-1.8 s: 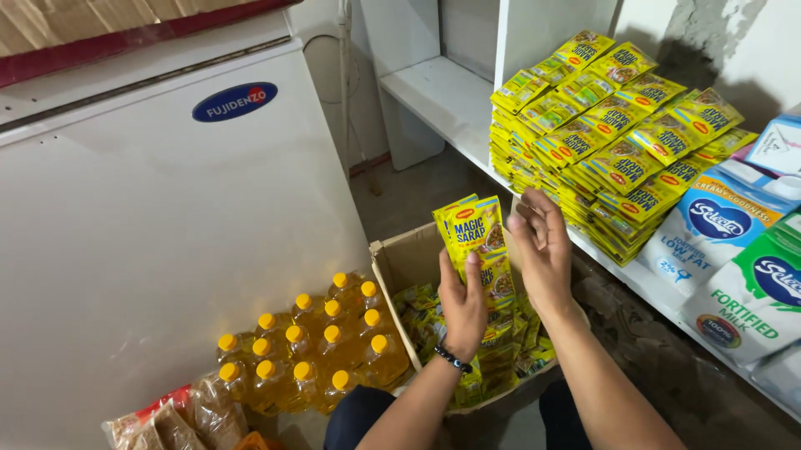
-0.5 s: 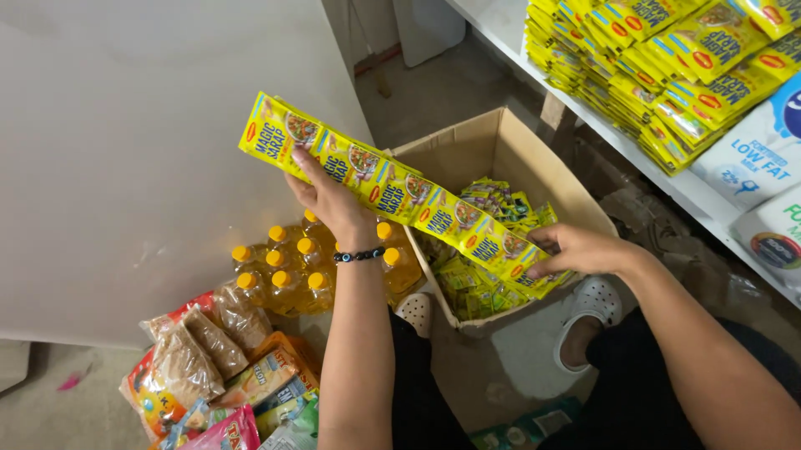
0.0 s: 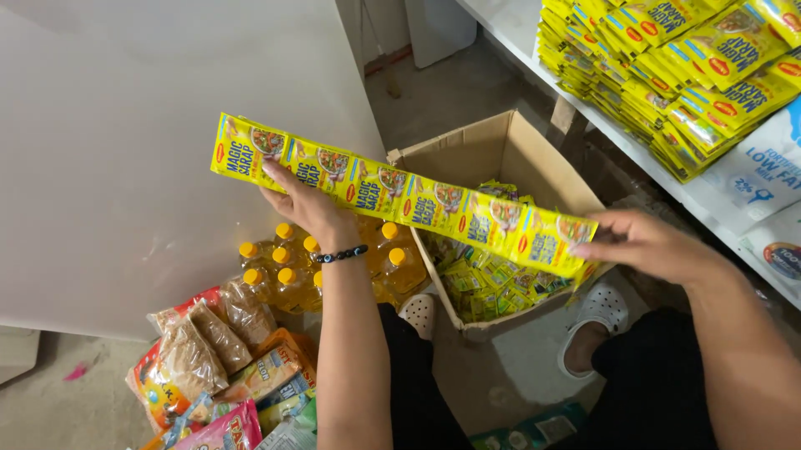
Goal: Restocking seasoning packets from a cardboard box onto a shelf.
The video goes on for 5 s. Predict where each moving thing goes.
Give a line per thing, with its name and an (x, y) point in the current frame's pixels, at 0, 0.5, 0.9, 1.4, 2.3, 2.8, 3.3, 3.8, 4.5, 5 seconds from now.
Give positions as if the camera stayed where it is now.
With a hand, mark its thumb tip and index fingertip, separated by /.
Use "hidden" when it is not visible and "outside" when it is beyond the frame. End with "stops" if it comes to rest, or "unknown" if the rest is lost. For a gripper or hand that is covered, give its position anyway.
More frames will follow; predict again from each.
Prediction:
yellow Magic Sarap sachet strip: (403, 198) (408, 198) (405, 199) (468, 231) (554, 208) (539, 196) (526, 198) (538, 202) outside outside
left hand: (264, 167)/(267, 153) (261, 167)/(259, 154) (255, 166)/(251, 154) (379, 149)/(382, 146) (551, 204)/(543, 190) (535, 196)/(514, 168) (502, 179)/(503, 157) (521, 183)/(518, 162) (663, 26)/(616, 14) outside
right hand: (582, 253)/(562, 239) (568, 256)/(556, 244) (573, 271)/(560, 235) (655, 222)/(645, 163) (577, 163)/(587, 123) (555, 160)/(559, 127) (544, 176)/(553, 120) (551, 184)/(547, 147) outside outside

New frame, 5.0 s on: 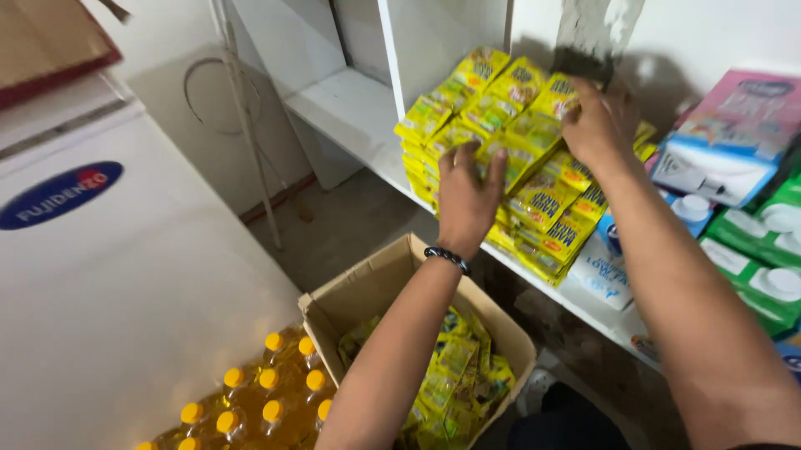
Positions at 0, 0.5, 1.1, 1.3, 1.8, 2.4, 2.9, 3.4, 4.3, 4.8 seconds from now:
yellow Magic Sarap sachet strip: (526, 135) (526, 132) (469, 169) stops
yellow Magic Sarap sachet strip: hidden hidden hidden hidden hidden hidden (430, 409) (405, 331) (388, 353) (386, 320)
left hand: (504, 154)/(472, 142) (529, 176)/(533, 144) (434, 245)/(394, 212) (423, 311)/(413, 291) (406, 395)/(405, 396) (410, 397)/(410, 398) (400, 362)/(397, 355) (372, 302)/(371, 283) (365, 320)/(387, 299) (291, 296)/(357, 283)
right hand: (567, 110)/(571, 80) (548, 100)/(567, 71) (510, 164)/(510, 142) (418, 289)/(413, 272) (427, 408)/(422, 401) (419, 425)/(418, 423) (409, 380)/(413, 371) (421, 295)/(412, 288) (436, 307)/(422, 250) (401, 334)/(393, 318)

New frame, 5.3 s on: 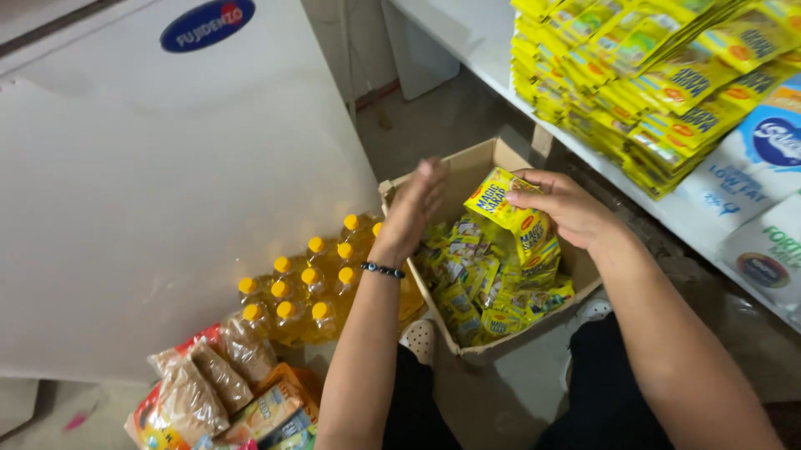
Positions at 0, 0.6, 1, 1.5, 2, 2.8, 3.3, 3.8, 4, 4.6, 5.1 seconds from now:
yellow Magic Sarap sachet strip: (526, 231) (522, 223) (476, 226) (476, 228) (473, 226) (500, 208) (492, 215) (447, 212) (445, 213) (401, 213) (377, 219)
left hand: (407, 162)/(430, 161) (480, 178)/(489, 173) (438, 186)/(456, 174) (419, 178)/(454, 164) (438, 174)/(449, 166) (483, 180)/(486, 174) (470, 188)/(477, 172) (393, 181)/(407, 174) (393, 182)/(406, 175) (322, 186)/(325, 169) (288, 197)/(287, 182)
right hand: (511, 196)/(498, 185) (525, 177)/(506, 159) (478, 189)/(488, 178) (479, 195)/(483, 209) (477, 198)/(478, 211) (507, 178)/(505, 174) (493, 180)/(492, 167) (464, 255)/(454, 234) (462, 255)/(454, 235) (483, 278)/(471, 264) (489, 304)/(473, 273)

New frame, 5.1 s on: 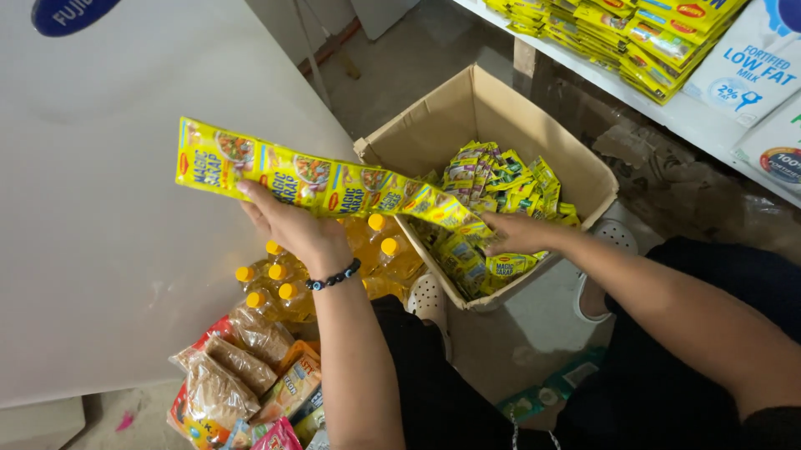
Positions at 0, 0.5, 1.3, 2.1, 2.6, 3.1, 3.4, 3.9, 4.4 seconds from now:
yellow Magic Sarap sachet strip: (350, 190) (338, 200) (414, 191) (495, 169) (503, 167) (501, 168) (497, 170) (493, 167) (487, 172)
left hand: (239, 189)/(238, 170) (214, 206)/(211, 192) (288, 171)/(294, 150) (456, 152)/(462, 131) (463, 154)/(476, 147) (464, 154)/(477, 151) (459, 157)/(475, 142) (486, 159)/(472, 148) (480, 158)/(475, 139)
right hand: (487, 256)/(467, 226) (500, 239)/(491, 232) (557, 150)/(537, 120) (525, 106)/(517, 74) (529, 94)/(527, 63) (524, 94)/(521, 64) (519, 97)/(515, 71) (501, 107)/(500, 83) (489, 115)/(476, 97)

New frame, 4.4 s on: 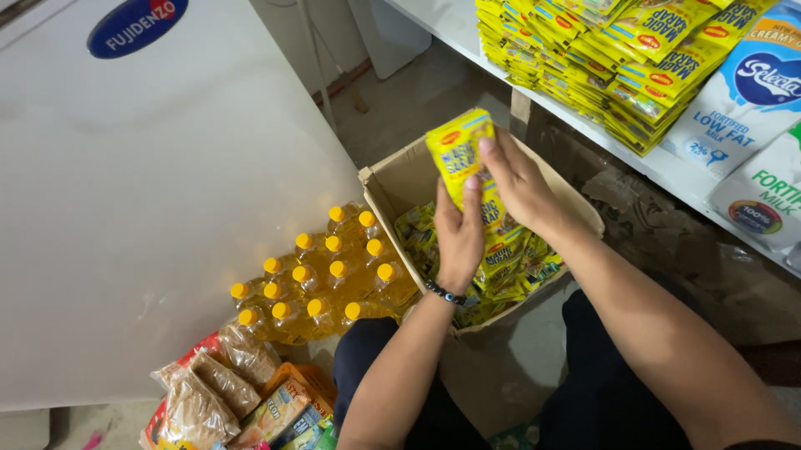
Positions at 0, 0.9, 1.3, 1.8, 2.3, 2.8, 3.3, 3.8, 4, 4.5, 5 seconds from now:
yellow Magic Sarap sachet strip: (482, 194) (390, 207) (414, 203) (427, 180) (429, 179) (436, 196) (437, 196) (419, 191) (396, 183) (393, 180) (466, 155)
left hand: (476, 181)/(472, 165) (284, 184)/(295, 169) (348, 167)/(363, 158) (386, 174)/(413, 157) (423, 169)/(417, 159) (411, 167)/(410, 160) (424, 167)/(409, 162) (396, 164)/(390, 156) (359, 164)/(359, 158) (352, 164)/(356, 154) (421, 178)/(403, 167)
right hand: (486, 144)/(475, 129) (501, 231)/(476, 203) (493, 225)/(471, 213) (467, 189)/(474, 198) (463, 188)/(481, 172) (449, 211)/(461, 166) (445, 211)/(451, 162) (441, 232)/(454, 175) (440, 238)/(449, 185) (442, 221)/(460, 177) (529, 151)/(566, 100)

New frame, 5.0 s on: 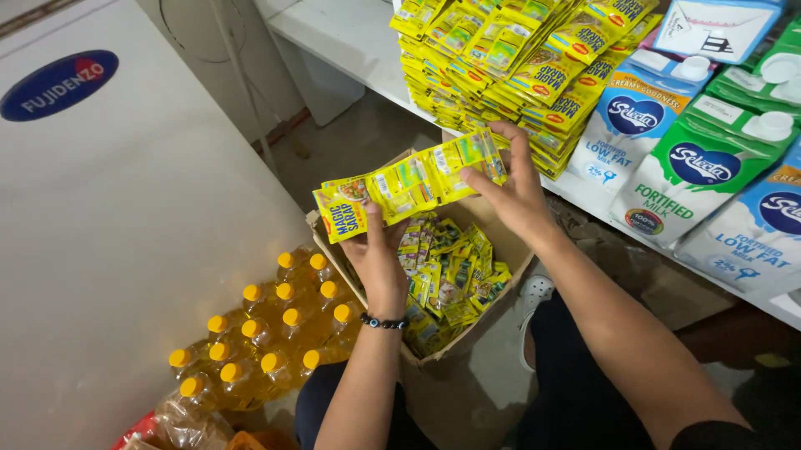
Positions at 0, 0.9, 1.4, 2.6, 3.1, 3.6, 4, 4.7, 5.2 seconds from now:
yellow Magic Sarap sachet strip: (411, 184) (456, 165) (574, 27) (583, 45) (576, 42) (566, 56) (578, 48) (600, 33) (600, 33)
left hand: (371, 209)/(355, 200) (384, 206)/(365, 183) (514, 89)/(495, 74) (586, 99)/(593, 45) (580, 107)/(586, 54) (541, 131)/(525, 66) (421, 231)/(406, 218) (434, 175)/(401, 154) (510, 102)/(459, 86)
right hand: (466, 174)/(490, 128) (510, 148)/(539, 95) outside (616, 31)/(617, 25) (610, 24)/(615, 8) outside (449, 205)/(446, 192) (537, 87)/(537, 87) (526, 114)/(540, 70)

